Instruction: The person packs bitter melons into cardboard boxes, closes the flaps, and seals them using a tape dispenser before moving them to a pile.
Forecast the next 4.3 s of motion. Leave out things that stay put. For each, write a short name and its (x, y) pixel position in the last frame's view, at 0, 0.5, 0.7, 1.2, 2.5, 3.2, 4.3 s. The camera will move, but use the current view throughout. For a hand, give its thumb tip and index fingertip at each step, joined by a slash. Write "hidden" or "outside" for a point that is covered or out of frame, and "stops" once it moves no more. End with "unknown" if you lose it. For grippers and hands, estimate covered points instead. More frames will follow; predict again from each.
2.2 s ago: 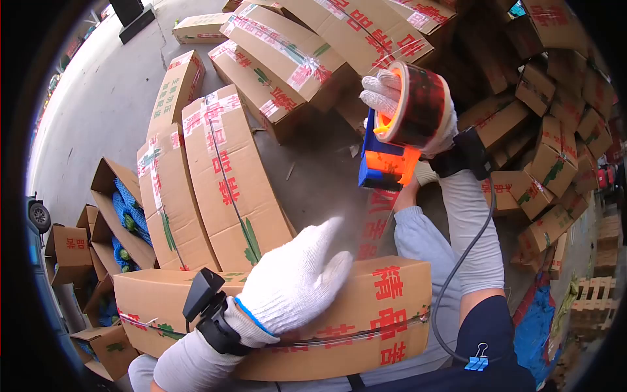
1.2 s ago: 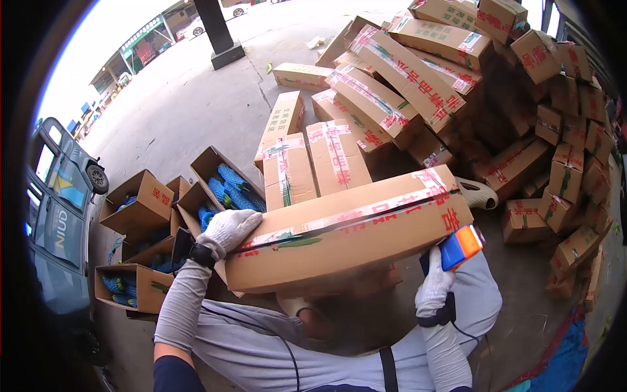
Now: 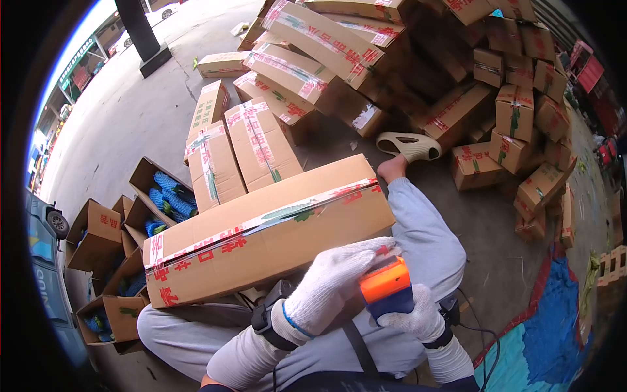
orange and blue tape dispenser: (387, 290) (388, 289) (375, 286) (371, 300) hidden (364, 165) (382, 169)
long cardboard box with red print: (266, 231) (266, 231) (271, 231) (272, 230) (264, 182) (277, 187) (311, 236)
left hand: (366, 245)/(388, 243) (332, 123)/(334, 130) (330, 172)/(319, 173) (359, 197)/(353, 201) (325, 151)/(323, 145) (336, 152)/(333, 152) (349, 230)/(367, 213)
right hand: (376, 321)/(373, 296) (385, 316)/(377, 310) (370, 306)/(363, 300) (358, 282)/(352, 270) (383, 149)/(388, 138) (362, 149)/(352, 149) (400, 152)/(386, 153)

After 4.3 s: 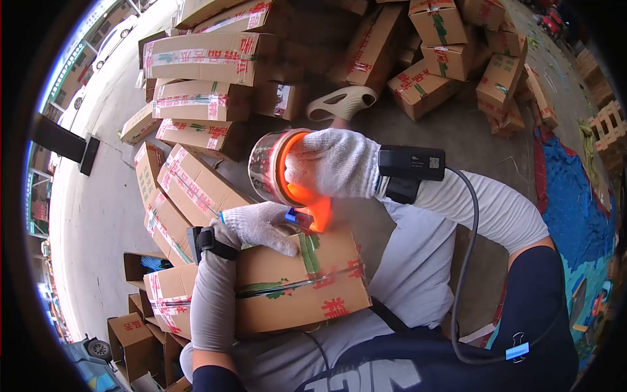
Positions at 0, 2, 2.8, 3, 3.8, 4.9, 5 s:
orange and blue tape dispenser: (291, 181) hidden (340, 261) (305, 256) (246, 211) (279, 103) (283, 107)
long cardboard box with red print: (260, 284) (516, 45) hidden hidden hidden hidden hidden
long cardboard box of netted bitter melons: outside outside outside outside (143, 357) (216, 285) (215, 283)
left hand: (295, 255)/(310, 221) (266, 343)/(295, 320) outside outside (102, 373)/(115, 379) (234, 351)/(227, 325) (205, 342)/(183, 309)
right hand: (301, 151)/(286, 161) (442, 11)/(438, 10) (341, 279)/(339, 271) (309, 274)/(309, 264) (253, 231)/(259, 216) (276, 134)/(282, 133) (283, 135)/(286, 134)

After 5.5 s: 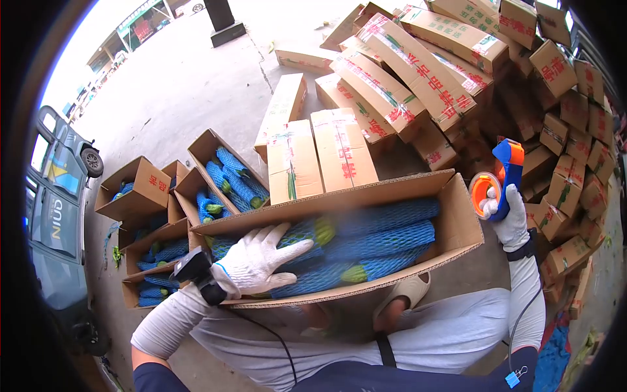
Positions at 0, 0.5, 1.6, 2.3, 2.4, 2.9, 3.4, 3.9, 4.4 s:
orange and blue tape dispenser: (498, 181) (481, 180) (466, 188) (340, 203) (328, 233) (328, 218) (330, 237) (317, 234) (310, 239)
long cardboard box of netted bitter melons: (338, 243) (320, 248) (324, 246) (310, 253) (305, 253) (301, 254) (297, 256) stops
left hand: (287, 272)/(310, 241) (223, 254)/(209, 248) (258, 257)/(247, 240) (282, 264)/(278, 243) (283, 265)/(279, 247) (281, 262)/(275, 249) (272, 243)/(296, 225) (272, 226)/(289, 215) (153, 255)/(165, 248)
right hand: (513, 183)/(497, 188) (503, 193)/(481, 197) (473, 188)/(454, 181) (354, 218)/(339, 210) (338, 241)/(338, 242) (338, 222)/(336, 222) (340, 249)/(348, 244) (327, 249)/(339, 246) (317, 251)/(334, 239)

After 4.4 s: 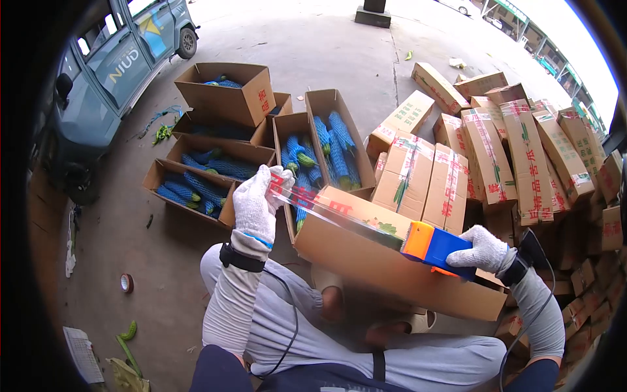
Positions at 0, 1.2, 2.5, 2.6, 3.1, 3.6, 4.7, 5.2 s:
orange and blue tape dispenser: (438, 251) (417, 247) (495, 313) (490, 316) (504, 330) (525, 353) (444, 391) (484, 377)
long cardboard box of netted bitter melons: (392, 255) (400, 257) (438, 282) (444, 280) (433, 281) (452, 274) (446, 276) (446, 276)
left hand: (260, 166)/(277, 168) (381, 222)/(383, 196) (446, 263)/(456, 238) (457, 262)/(459, 237) (454, 265)/(461, 241) (506, 309)/(505, 290) (525, 267)/(519, 265) (471, 353)/(486, 341)
right hand: (448, 263)/(449, 260) (409, 247)/(437, 252) (496, 316)/(497, 315) (491, 318)/(493, 318) (459, 305)/(460, 301) (526, 363)/(515, 355) outside/(440, 391) (494, 391)/(480, 373)

